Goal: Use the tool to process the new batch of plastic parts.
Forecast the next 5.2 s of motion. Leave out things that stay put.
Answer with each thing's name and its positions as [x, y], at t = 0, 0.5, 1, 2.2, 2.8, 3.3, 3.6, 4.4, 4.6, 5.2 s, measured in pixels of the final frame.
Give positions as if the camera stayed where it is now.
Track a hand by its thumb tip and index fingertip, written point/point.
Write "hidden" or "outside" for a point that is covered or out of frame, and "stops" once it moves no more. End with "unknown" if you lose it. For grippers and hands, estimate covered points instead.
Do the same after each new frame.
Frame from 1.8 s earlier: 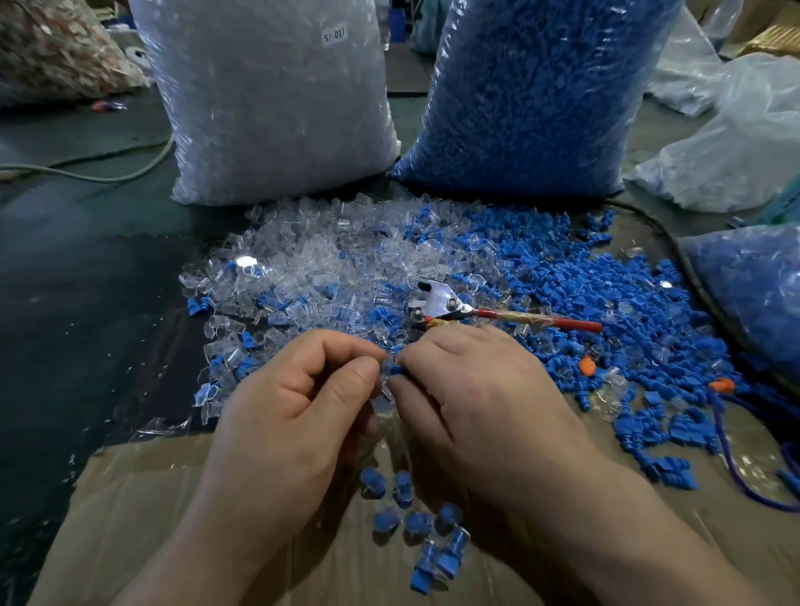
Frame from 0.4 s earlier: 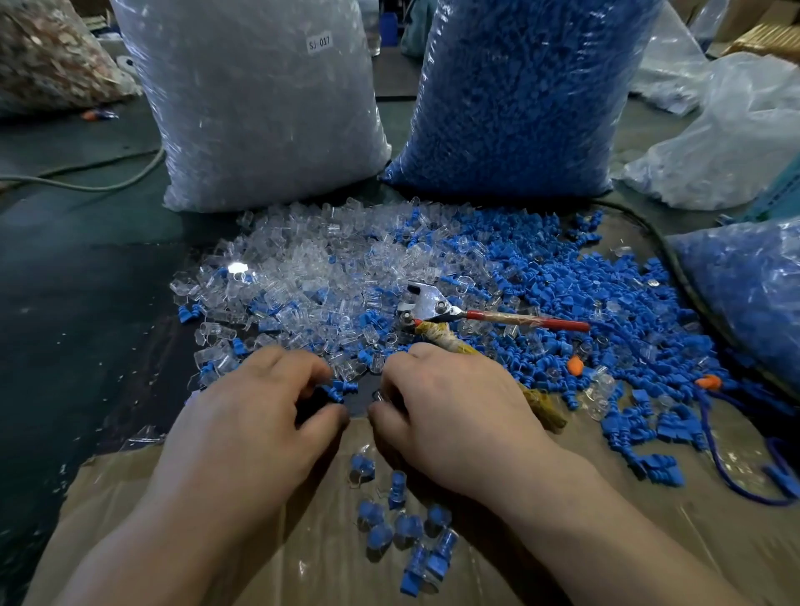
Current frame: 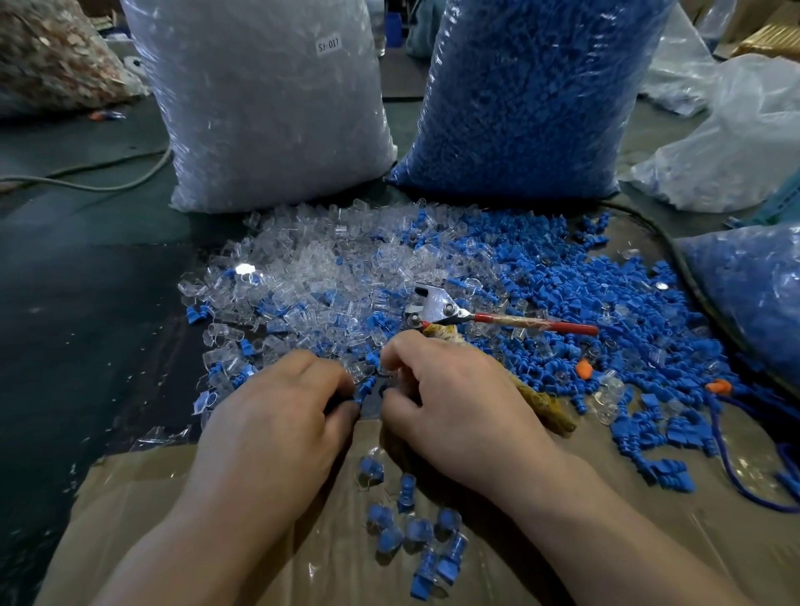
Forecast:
pliers with red and yellow handles: [475, 325] [475, 325] [475, 325] [475, 325] [475, 325] [475, 325] [475, 325] [468, 328] [472, 275] [406, 362]
blue and clear plastic part: hidden hidden [386, 362] [372, 366] [379, 373] [368, 362] [369, 368] [362, 364] [353, 355] [332, 343]
left hand: [358, 397]/[356, 393] [369, 397]/[365, 388] [367, 379]/[363, 390] [372, 373]/[365, 363] [383, 369]/[385, 356] [364, 366]/[368, 376] [378, 394]/[371, 371] [353, 380]/[358, 366] [344, 369]/[346, 355] [323, 356]/[327, 345]
right hand: [382, 387]/[383, 374] [377, 365]/[383, 356] [384, 355]/[390, 347] [372, 357]/[375, 357] [380, 381]/[374, 368] [371, 371]/[371, 368] [377, 381]/[372, 374] [476, 350]/[494, 309] [475, 321]/[479, 288] [425, 410]/[409, 345]

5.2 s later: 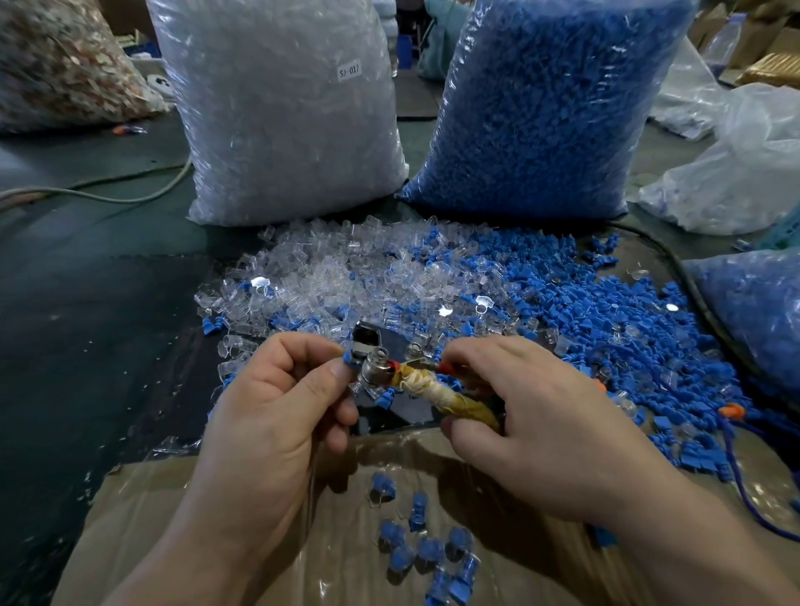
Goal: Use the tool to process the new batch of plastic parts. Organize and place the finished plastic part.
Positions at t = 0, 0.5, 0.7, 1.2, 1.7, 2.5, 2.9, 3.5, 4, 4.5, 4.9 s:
pliers with red and yellow handles: [422, 379] [428, 389] [426, 387] [424, 386] [425, 387] [490, 343] stops
blue and clear plastic part: [349, 357] [357, 363] [356, 361] [355, 363] [360, 364] [396, 391] [391, 394] [396, 429] [413, 497] stops
left hand: [340, 370]/[345, 360] [348, 374]/[352, 361] [348, 374]/[352, 361] [349, 379]/[357, 362] [358, 373]/[361, 366] [384, 395]/[390, 385] [374, 383]/[380, 396] [409, 417]/[392, 413] [382, 406]/[382, 391] [386, 417]/[392, 392] [382, 413]/[383, 397]
right hand: [440, 427]/[425, 362] [431, 428]/[424, 382] [432, 426]/[416, 366] [443, 423]/[432, 380] [443, 425]/[436, 390] [394, 402]/[418, 412] [402, 391]/[419, 416] [429, 385]/[465, 430] [382, 420]/[411, 378] [391, 397]/[402, 392] [408, 393]/[401, 381]

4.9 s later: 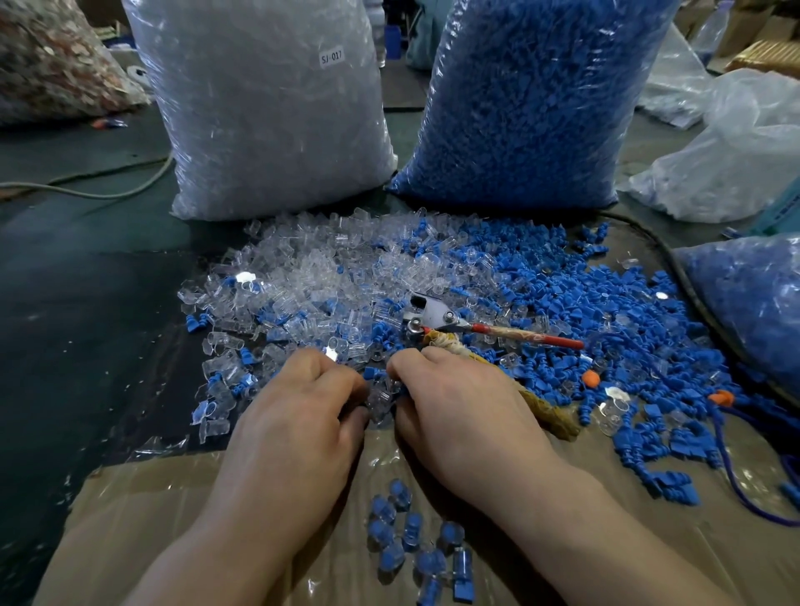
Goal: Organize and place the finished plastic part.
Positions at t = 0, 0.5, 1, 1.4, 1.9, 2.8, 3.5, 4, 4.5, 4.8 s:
pliers with red and yellow handles: [472, 335] [472, 335] [472, 335] [472, 335] [463, 336] [408, 380] [443, 345] [481, 329] stops
blue and clear plastic part: hidden [399, 367] [375, 381] [375, 380] [352, 367] [343, 364] [327, 354] [371, 386] [375, 388] [415, 411]
left hand: [371, 408]/[371, 391] [357, 377]/[364, 363] [367, 383]/[375, 371] [380, 398]/[377, 377] [350, 387]/[354, 365] [339, 382]/[343, 354] [326, 370]/[327, 351] [367, 382]/[374, 360] [363, 376]/[364, 410] [410, 419]/[420, 402]
right hand: [396, 387]/[389, 375] [400, 361]/[391, 356] [384, 382]/[377, 379] [397, 389]/[380, 363] [465, 360]/[475, 309] [441, 420]/[411, 349] [445, 384]/[453, 322] [390, 387]/[402, 373] [388, 386]/[399, 401] [418, 413]/[434, 450]

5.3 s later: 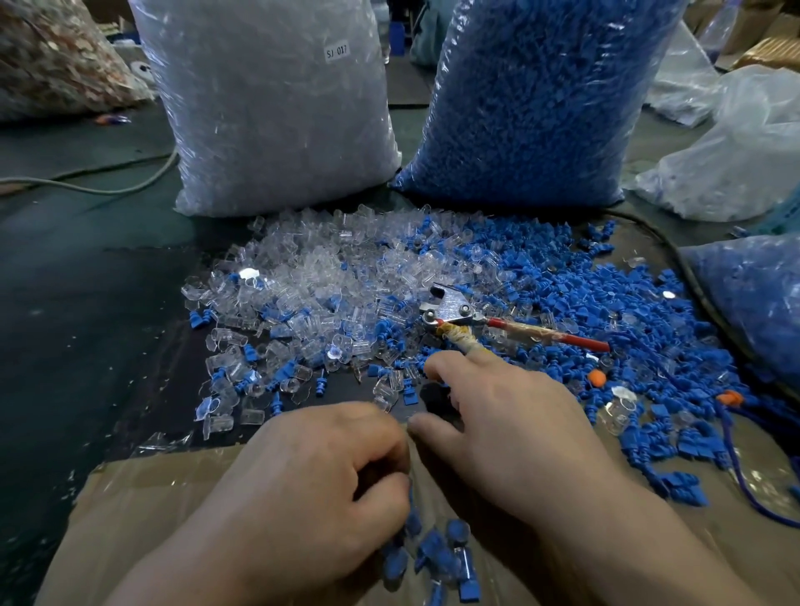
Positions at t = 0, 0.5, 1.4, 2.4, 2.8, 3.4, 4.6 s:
pliers with red and yellow handles: [485, 331] [485, 331] [485, 331] [485, 331] [485, 331] [470, 332] [412, 384]
blue and clear plastic part: [405, 440] [397, 464] stops
blue and clear plastic part: hidden hidden [413, 357] [377, 387] [375, 387] [354, 370] [345, 364]
left hand: [412, 477]/[400, 466] [388, 409]/[394, 370] [354, 378]/[357, 361] [369, 382]/[381, 372] [381, 396]/[383, 377] [348, 383]/[353, 363] [333, 379]/[342, 356]
right hand: [396, 405]/[424, 370] [389, 388]/[406, 383] [397, 371]/[407, 336] [385, 390]/[366, 373] [386, 391]/[366, 369] [466, 354]/[492, 305] [438, 426]/[403, 344]

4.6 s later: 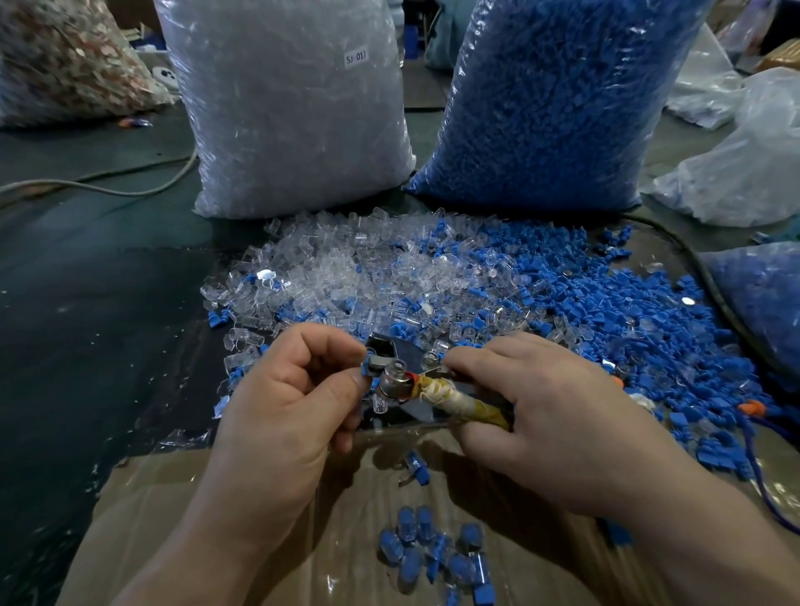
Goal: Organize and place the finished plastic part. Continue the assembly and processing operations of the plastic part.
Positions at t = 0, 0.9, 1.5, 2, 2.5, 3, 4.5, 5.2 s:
pliers with red and yellow handles: [435, 389] [438, 386] [489, 330] [506, 338] stops
blue and clear plastic part: [366, 367] [363, 362] [394, 384] [394, 390] [395, 434] [402, 493] stops
left hand: [356, 382]/[365, 359] [353, 376]/[363, 353] [389, 390]/[394, 368] [379, 369]/[387, 400] [396, 433]/[395, 418] [403, 410]/[386, 389] [371, 389]/[380, 344] [376, 383]/[371, 386]
right hand: [459, 430]/[422, 349] [458, 426]/[432, 372] [466, 350]/[485, 308] [410, 382]/[414, 396] [407, 419]/[420, 422] [409, 420]/[437, 424] [408, 382]/[415, 374] [422, 365]/[419, 360]

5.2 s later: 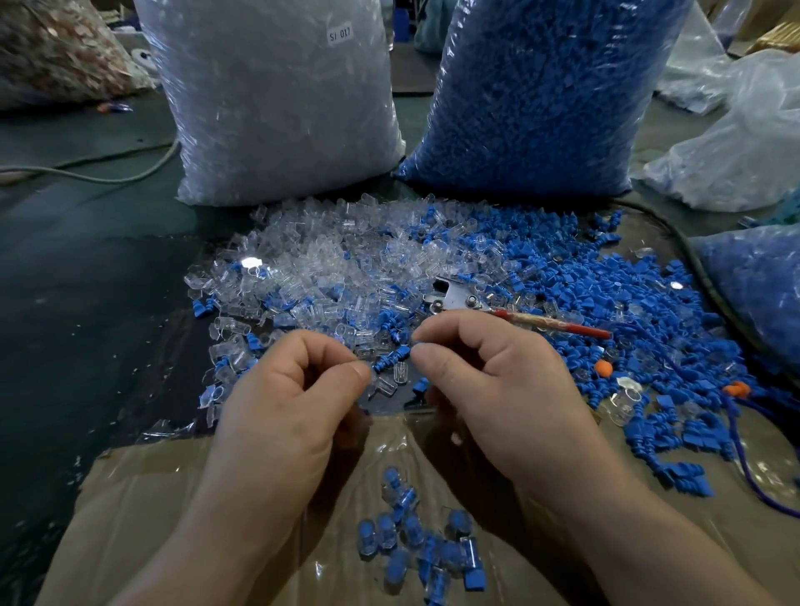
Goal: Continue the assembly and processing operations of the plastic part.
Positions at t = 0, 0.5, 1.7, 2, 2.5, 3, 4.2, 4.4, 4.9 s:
pliers with red and yellow handles: [494, 314] [494, 314] [426, 346] [423, 369] [421, 372] [420, 373] [491, 329] stops
blue and clear plastic part: [405, 351] [380, 370] [359, 352] [351, 352] [348, 349] [350, 347] [404, 371] [389, 386] [403, 377]
left hand: [365, 369]/[359, 372] [373, 379]/[387, 363] [352, 361]/[353, 349] [342, 359]/[346, 345] [337, 361]/[340, 347] [354, 362]/[353, 353] [394, 370]/[405, 366] [379, 363]/[380, 392] [399, 345]/[390, 406]
right hand: [411, 350]/[408, 344] [392, 372]/[384, 367] [450, 383]/[436, 333] [446, 403]/[422, 338] [439, 403]/[423, 358] [431, 411]/[409, 349] [401, 373]/[426, 399] [395, 374]/[413, 400] [401, 372]/[429, 404]

